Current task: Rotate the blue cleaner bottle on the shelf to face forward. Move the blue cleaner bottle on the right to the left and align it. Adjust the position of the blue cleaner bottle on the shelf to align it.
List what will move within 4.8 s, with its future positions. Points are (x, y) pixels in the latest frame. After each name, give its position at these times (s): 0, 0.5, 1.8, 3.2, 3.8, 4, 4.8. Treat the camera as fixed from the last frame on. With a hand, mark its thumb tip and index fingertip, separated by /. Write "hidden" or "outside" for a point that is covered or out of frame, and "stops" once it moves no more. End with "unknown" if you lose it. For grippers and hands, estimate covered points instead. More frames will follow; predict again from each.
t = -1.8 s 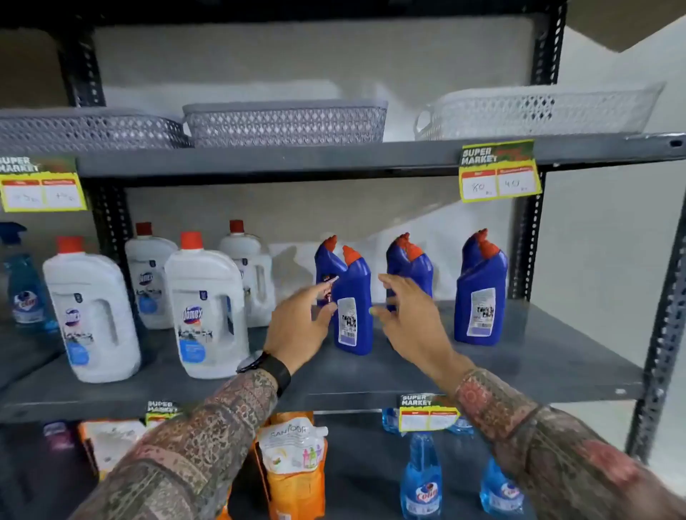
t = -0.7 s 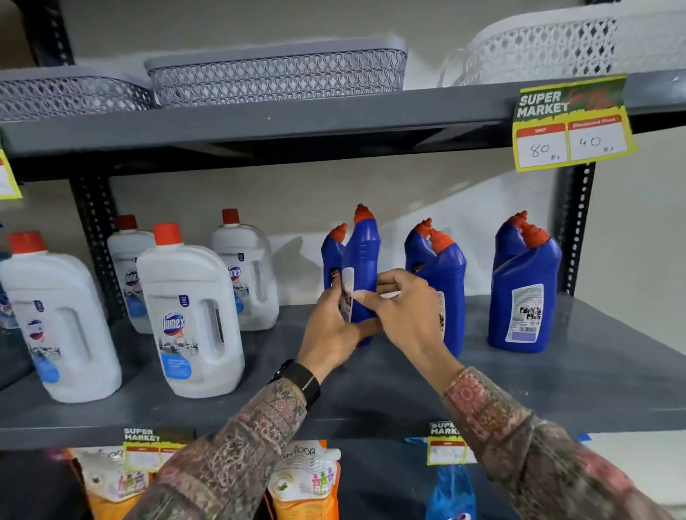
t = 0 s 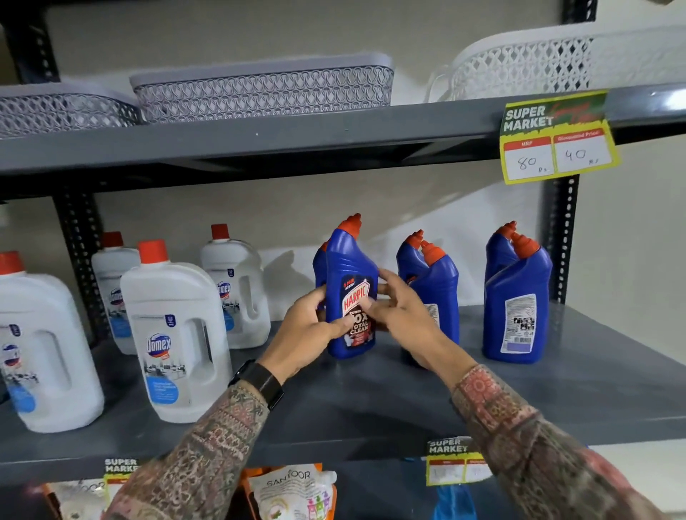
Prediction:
blue Harpic cleaner bottle: (350, 292) (349, 315) stops
blue Harpic cleaner bottle: (437, 300) (437, 300) (465, 279) (435, 307) (427, 310) stops
blue Harpic cleaner bottle: (517, 303) (517, 303) (517, 303) (517, 303) (517, 303) (514, 302) (548, 294)
left hand: (352, 319)/(350, 293) (343, 338)/(339, 306) (450, 314)/(422, 279) (434, 335)/(430, 303) (519, 332)/(502, 304) (515, 331)/(505, 311) (582, 349)/(566, 310)
right hand: (360, 297)/(367, 267) (354, 328)/(371, 298) (451, 289)/(462, 272) (439, 320)/(456, 295) (538, 297)/(558, 275) (528, 315)/(533, 292) (569, 296)/(549, 274)

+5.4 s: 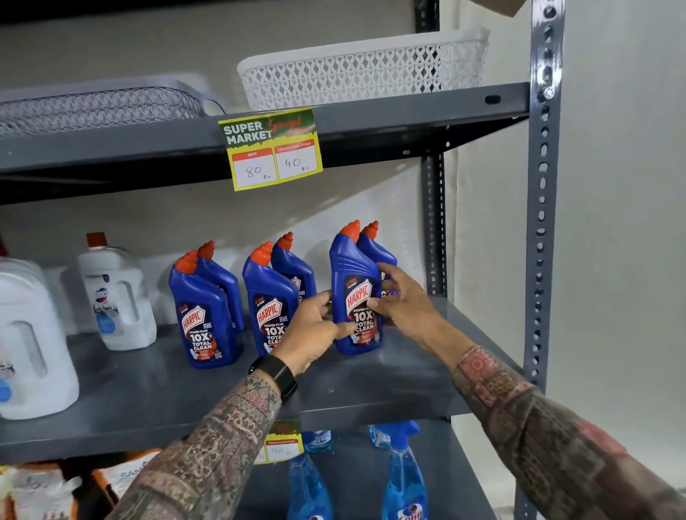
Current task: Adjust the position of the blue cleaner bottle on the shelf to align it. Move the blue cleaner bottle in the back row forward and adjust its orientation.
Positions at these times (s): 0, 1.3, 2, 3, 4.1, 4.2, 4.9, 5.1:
blue Harpic cleaner bottle: (271, 305) (271, 305) (271, 305) (264, 322) (279, 322) stops
blue Harpic cleaner bottle: (356, 293) (385, 314) stops
left hand: (354, 329)/(352, 298) (370, 359)/(363, 331) (354, 351)/(347, 321) (244, 358)/(243, 338) (262, 370)/(258, 338) (262, 371)/(259, 337) (181, 338)/(179, 312) (190, 337)/(191, 315)
right hand: (369, 303)/(374, 267) (401, 363)/(404, 323) (409, 357)/(421, 340) (276, 361)/(292, 329) (292, 372)/(308, 334) (287, 373)/(308, 335) (210, 338)/(239, 305) (211, 336)/(228, 314)

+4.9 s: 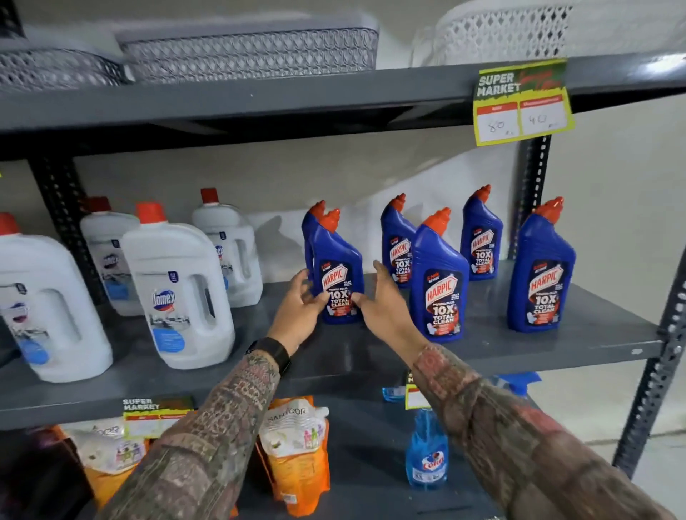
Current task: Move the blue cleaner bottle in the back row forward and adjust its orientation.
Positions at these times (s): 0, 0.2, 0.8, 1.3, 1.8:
blue Harpic cleaner bottle: (338, 271) (338, 272) (339, 289) (328, 290) (328, 293)
left hand: (325, 294)/(312, 270) (329, 294)/(319, 273) (318, 315)/(310, 291) (321, 327)/(306, 294) (321, 332)/(305, 300)
right hand: (356, 295)/(374, 264) (350, 293)/(358, 273) (352, 320)/(363, 294) (340, 329)/(351, 299) (337, 338)/(352, 304)

